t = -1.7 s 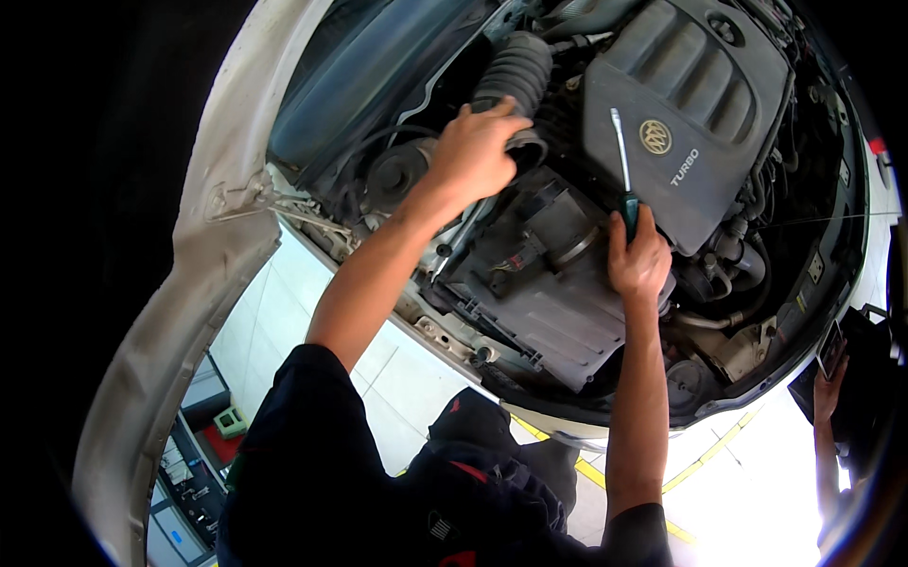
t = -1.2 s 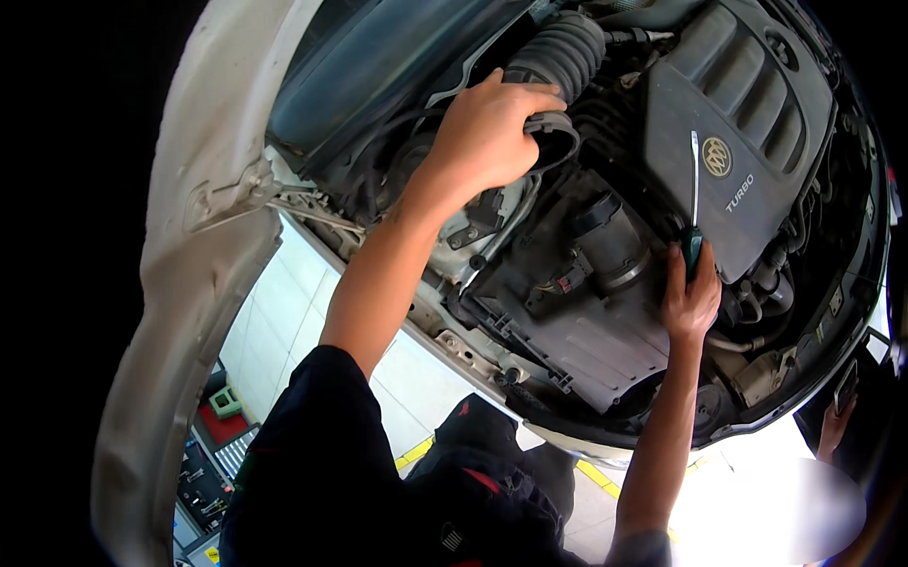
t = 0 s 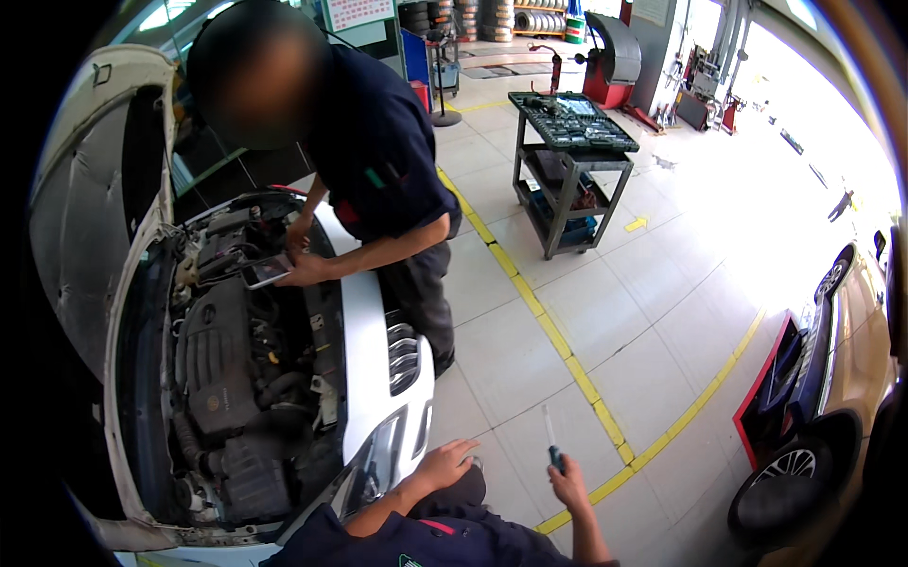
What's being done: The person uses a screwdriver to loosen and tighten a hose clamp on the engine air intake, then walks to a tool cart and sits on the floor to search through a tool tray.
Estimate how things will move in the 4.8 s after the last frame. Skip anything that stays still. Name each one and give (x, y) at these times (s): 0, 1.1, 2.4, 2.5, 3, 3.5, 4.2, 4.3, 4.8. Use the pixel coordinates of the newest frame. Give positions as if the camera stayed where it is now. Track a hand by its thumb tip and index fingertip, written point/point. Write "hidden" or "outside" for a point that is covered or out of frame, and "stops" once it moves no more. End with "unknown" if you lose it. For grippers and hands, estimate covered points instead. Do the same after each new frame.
green-handled screwdriver: (553, 447) (587, 191) (526, 112) stops
gray cordless drill: (543, 105) (543, 105) (543, 105) (543, 105) (544, 123) (559, 95) (513, 104) (512, 103) (487, 100)
long thin drill bit: hidden (549, 122) hidden hidden (553, 118) (531, 77) (493, 96) (490, 93) (471, 92)
left hand: (471, 462)/(477, 443) (535, 242)/(531, 247) (462, 146)/(460, 150) (471, 137)/(469, 141) (531, 128)/(534, 121) (536, 91)/(539, 98) (498, 101)/(504, 105) (499, 96)/(502, 101) (482, 89)/(482, 94)
right hand: (547, 469)/(555, 459) (583, 192)/(585, 195) (530, 113)/(535, 118) (529, 111)/(536, 116) (564, 125)/(560, 129) (560, 101)/(547, 108) (514, 122)/(514, 117) (511, 124)/(511, 119) (486, 123)/(486, 121)

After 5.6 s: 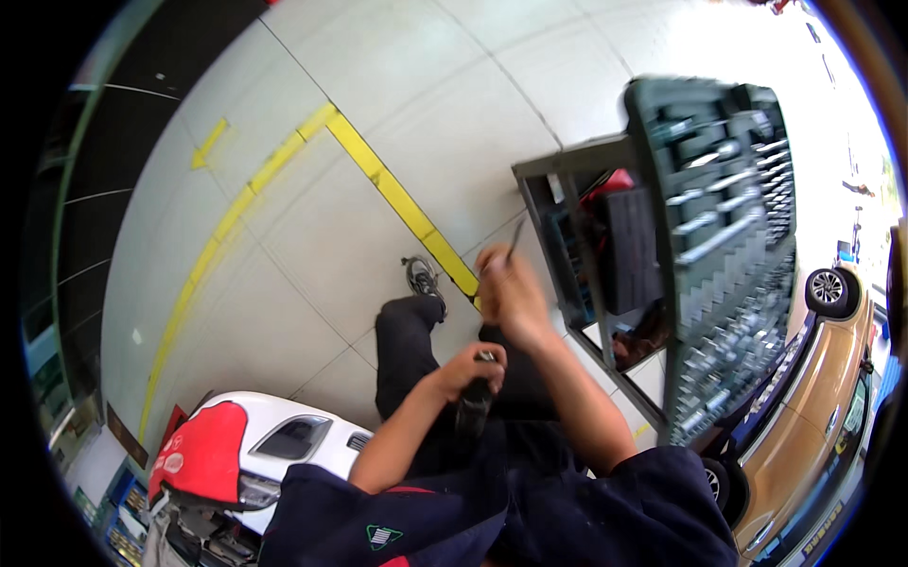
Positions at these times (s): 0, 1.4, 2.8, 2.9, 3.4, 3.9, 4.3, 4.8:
gray cordless drill: (475, 400) (479, 280) (469, 312) stops
blue compartment tool tray: (563, 262) (581, 259) (543, 270) stops
left hand: (507, 376)/(502, 375) (511, 325)/(505, 320) (493, 352)/(487, 343) (495, 351)/(489, 342) stops
right hand: (495, 253)/(481, 260) (566, 260)/(577, 254) (503, 275)/(506, 268) (501, 275)/(507, 266) (509, 311)/(516, 296) (528, 272)/(531, 266) (515, 271)/(516, 265) (514, 274)/(511, 267)

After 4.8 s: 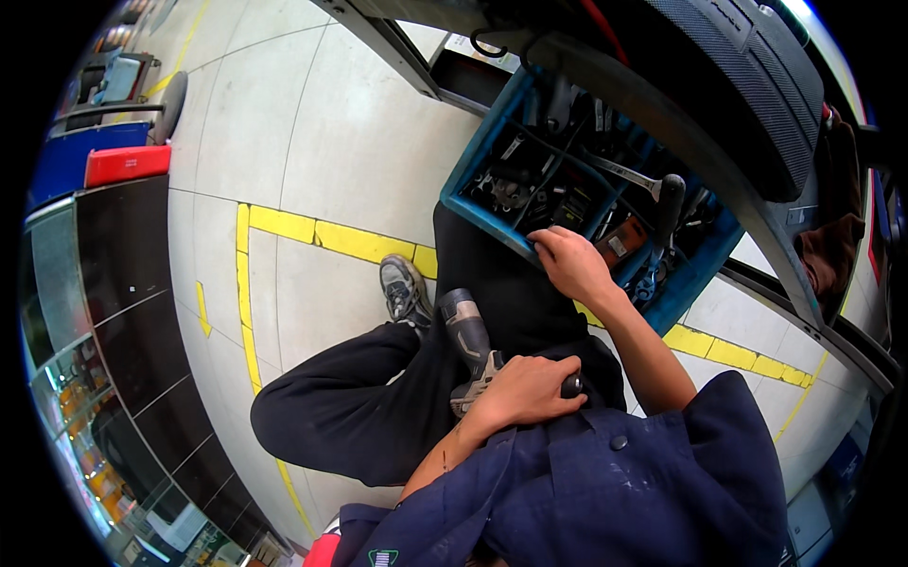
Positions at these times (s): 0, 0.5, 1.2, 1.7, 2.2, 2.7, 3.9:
gray-handled ratchet wrench: (665, 221) (665, 221) (681, 217) (712, 277) (701, 301) (542, 228) (473, 176)
right hand: (541, 247)/(533, 238) (576, 253)/(567, 234) (665, 199)/(686, 172) (728, 240)/(733, 239) (675, 275)/(694, 261) (481, 285)/(469, 283) (475, 192)/(437, 186)

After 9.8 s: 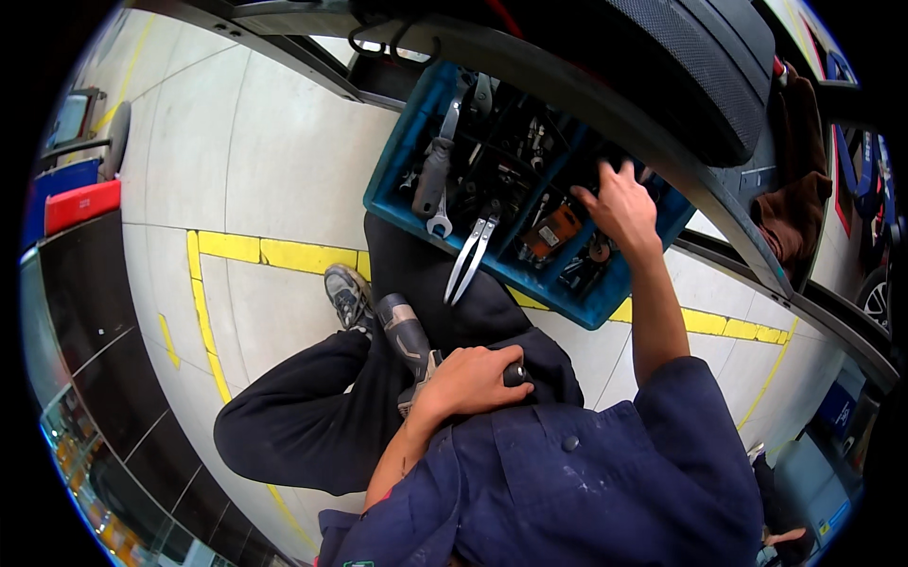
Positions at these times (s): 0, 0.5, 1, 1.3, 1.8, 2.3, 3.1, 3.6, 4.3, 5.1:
long chrome socket: hidden (639, 179) (663, 195) (659, 179) (631, 164) hidden hidden hidden hidden hidden
dark deep socket: hidden hidden hidden hidden hidden hidden (643, 193) (640, 232) (622, 207) (622, 207)
short chrome socket: hidden hidden hidden hidden hidden hidden hidden hidden (660, 180) (655, 219)
right hand: (581, 185)/(604, 161) (588, 213)/(589, 182) (656, 210)/(665, 190) (646, 190)/(650, 182) (619, 176)/(625, 155) (621, 150)/(623, 132) (630, 195)/(644, 176) (639, 237)/(642, 219) (664, 186)/(663, 184) (661, 229)/(659, 224)

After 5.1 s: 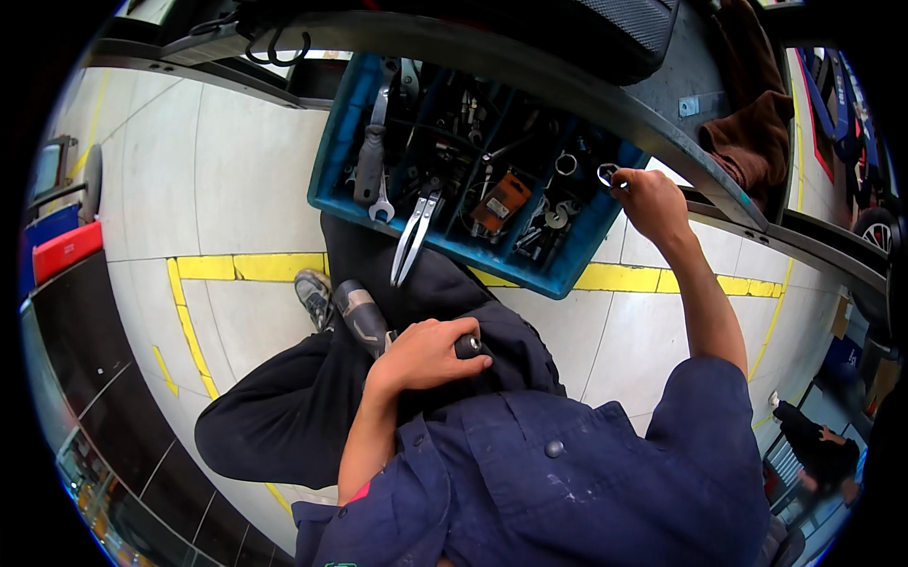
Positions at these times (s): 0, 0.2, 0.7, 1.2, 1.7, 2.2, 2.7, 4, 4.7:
small orange package: (501, 203) (501, 203) (501, 203) (501, 203) (501, 203) (501, 203) (501, 203) (511, 175) (515, 174)
short chrome socket: (610, 176) (608, 175) (618, 149) (608, 145) (608, 145) (608, 145) (608, 145) hidden hidden
left hand: (488, 363)/(470, 344) (488, 363)/(468, 344) (490, 363)/(468, 345) (488, 362)/(468, 343) (492, 359)/(472, 341) (488, 355)/(470, 338) (491, 351)/(471, 341) (506, 349)/(484, 334) (506, 351)/(484, 335)
right hand: (619, 185)/(617, 181) (615, 181)/(617, 178) (624, 156)/(636, 149) (580, 230)/(577, 224) (555, 284)/(555, 281) (549, 259)/(539, 254) (575, 209)/(556, 197) (511, 226)/(494, 219) (541, 206)/(515, 181)

